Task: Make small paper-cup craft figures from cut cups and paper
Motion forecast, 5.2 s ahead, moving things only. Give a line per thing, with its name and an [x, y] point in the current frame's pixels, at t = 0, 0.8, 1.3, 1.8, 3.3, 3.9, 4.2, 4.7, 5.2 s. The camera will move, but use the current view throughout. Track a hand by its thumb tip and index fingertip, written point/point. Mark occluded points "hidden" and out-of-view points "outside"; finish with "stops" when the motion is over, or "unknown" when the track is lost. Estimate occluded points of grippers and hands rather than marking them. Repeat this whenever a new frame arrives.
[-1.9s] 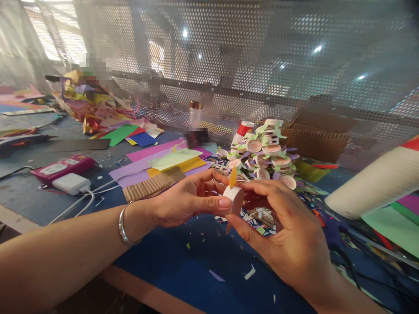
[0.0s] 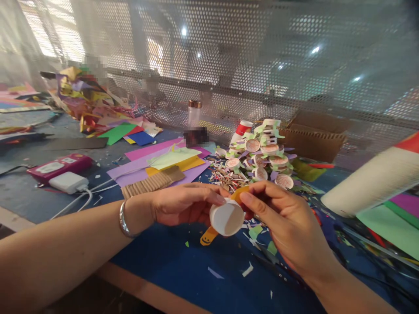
white cup base with yellow paper strip: [227, 217] [222, 198] [221, 204] [223, 202] [225, 192] [224, 192] [223, 192] [222, 196] [221, 198]
left hand: [227, 201]/[230, 204] [227, 179]/[230, 198] [233, 185]/[221, 199] [235, 186]/[219, 196] [234, 199]/[241, 189] [233, 204]/[229, 185] [236, 204]/[233, 200] [233, 206]/[232, 200] [235, 213]/[232, 203]
right hand: [241, 193]/[238, 200] [231, 206]/[229, 212] [228, 209]/[229, 218] [229, 206]/[230, 214] [241, 200]/[243, 197] [240, 203]/[239, 199] [239, 204]/[239, 197] [238, 209]/[236, 205] [236, 210]/[237, 207]

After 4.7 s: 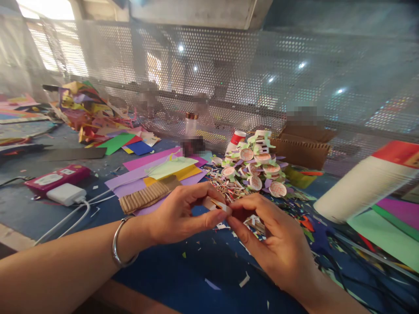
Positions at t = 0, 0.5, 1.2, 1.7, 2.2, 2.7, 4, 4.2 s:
white cup base with yellow paper strip: [217, 206] [217, 208] [217, 205] [211, 192] [205, 200] [211, 199] [214, 206] [215, 207]
red-handled thread snips: hidden hidden hidden [289, 288] [271, 254] [257, 227] [244, 218] [244, 218]
left hand: [227, 216]/[227, 210] [229, 222]/[226, 212] [229, 222]/[225, 210] [221, 198]/[216, 195] [217, 205]/[208, 201] [219, 204]/[217, 207] [222, 211]/[222, 212] [223, 213]/[221, 216]
right hand: [232, 218]/[231, 214] [230, 219]/[231, 216] [234, 215]/[233, 210] [247, 222]/[249, 229] unknown

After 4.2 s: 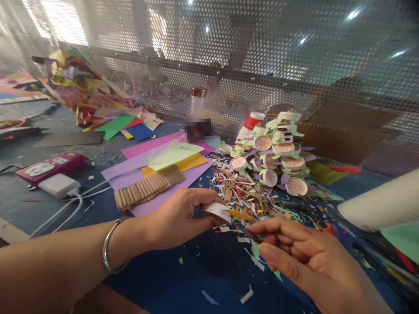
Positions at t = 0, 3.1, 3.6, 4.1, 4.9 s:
white cup base with yellow paper strip: [218, 212] [221, 233] [221, 229] [221, 225] [221, 247]
red-handled thread snips: [253, 236] [252, 259] [245, 255] [272, 257] [265, 265]
left hand: [227, 221]/[225, 223] [225, 235]/[233, 238] [213, 220]/[224, 229] [229, 223]/[234, 215] [243, 257]/[231, 235]
right hand: [255, 240]/[247, 236] [249, 261]/[241, 254] [249, 260]/[242, 248] [256, 255]/[259, 228] [253, 248]/[256, 231]

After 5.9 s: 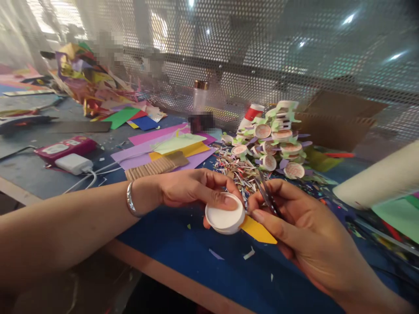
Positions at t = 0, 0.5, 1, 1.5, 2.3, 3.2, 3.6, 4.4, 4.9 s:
white cup base with yellow paper strip: [225, 213] [230, 214] [221, 166] [227, 180] [235, 188] [236, 194] [235, 185] [217, 156] [209, 148]
red-handled thread snips: [269, 200] [283, 203] [261, 210] [243, 225] [243, 225] [243, 225] [243, 225] [243, 225] [239, 226]
left hand: [242, 207]/[240, 206] [249, 207]/[245, 206] [228, 163]/[228, 152] [237, 206]/[239, 172] [240, 216]/[244, 175] [237, 215]/[243, 177] [236, 206]/[243, 170] [218, 162]/[214, 151] [210, 153]/[203, 143]
right hand: [250, 207]/[253, 198] [255, 203]/[258, 203] [243, 210]/[246, 211] [249, 201]/[248, 199] [260, 193]/[258, 200] [261, 192]/[256, 196] [266, 186]/[261, 188] [250, 221]/[243, 222] [242, 218]/[247, 225]

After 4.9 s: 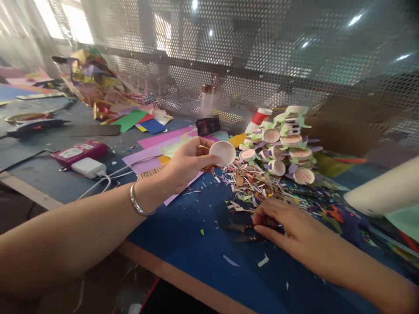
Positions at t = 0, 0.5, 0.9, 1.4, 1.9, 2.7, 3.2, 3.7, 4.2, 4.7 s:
white cup base with yellow paper strip: [222, 154] [212, 135] [225, 160] [246, 152] [252, 161] [255, 167] [250, 160] [242, 153] [241, 153] [238, 150]
red-handled thread snips: [252, 232] [215, 203] stops
left hand: [223, 159]/[216, 149] [214, 143]/[202, 133] [232, 163]/[224, 153] [253, 159]/[248, 149] [260, 166]/[249, 154] [268, 170]/[255, 157] [260, 164]/[248, 152] [250, 155]/[240, 147] [248, 155]/[240, 145] [246, 151]/[236, 144]
right hand: [255, 224]/[260, 231] [234, 182]/[237, 187] [288, 207]/[293, 216] [310, 216]/[315, 227] [326, 205]/[329, 211] [280, 222]/[286, 227] [286, 214]/[288, 225] [252, 194]/[253, 197] [275, 198]/[273, 198] [292, 222]/[293, 231]

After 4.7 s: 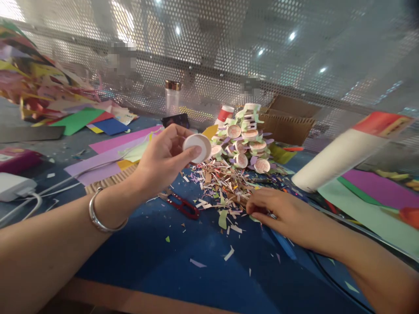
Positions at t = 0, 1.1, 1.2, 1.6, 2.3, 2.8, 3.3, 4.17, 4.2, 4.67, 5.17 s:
white cup base with yellow paper strip: [197, 148] [195, 147] [195, 149] [194, 149] [203, 165] [208, 166] [216, 178] [209, 167] [209, 167] [206, 167] [206, 169]
blue hot glue gun with orange trigger: [298, 203] [298, 203] [298, 203] [298, 203] [298, 203] [298, 203] [298, 203] [331, 186] [329, 184] [303, 173] [278, 186]
left hand: [204, 149]/[195, 143] [203, 148]/[194, 143] [202, 148]/[193, 143] [200, 149]/[194, 143] [204, 168]/[209, 156] [204, 175]/[198, 157] [213, 183]/[204, 154] [213, 175]/[202, 159] [212, 175]/[201, 157] [209, 174]/[203, 168] [208, 174]/[214, 170]
right hand: [252, 211]/[253, 219] [232, 173]/[226, 173] [231, 173]/[227, 175] [229, 174]/[228, 176] [233, 232]/[223, 235] [310, 243]/[301, 238] [300, 209]/[307, 219] [330, 189]/[325, 192] [327, 187]/[324, 191] [292, 167]/[286, 176] [261, 197]/[257, 209]

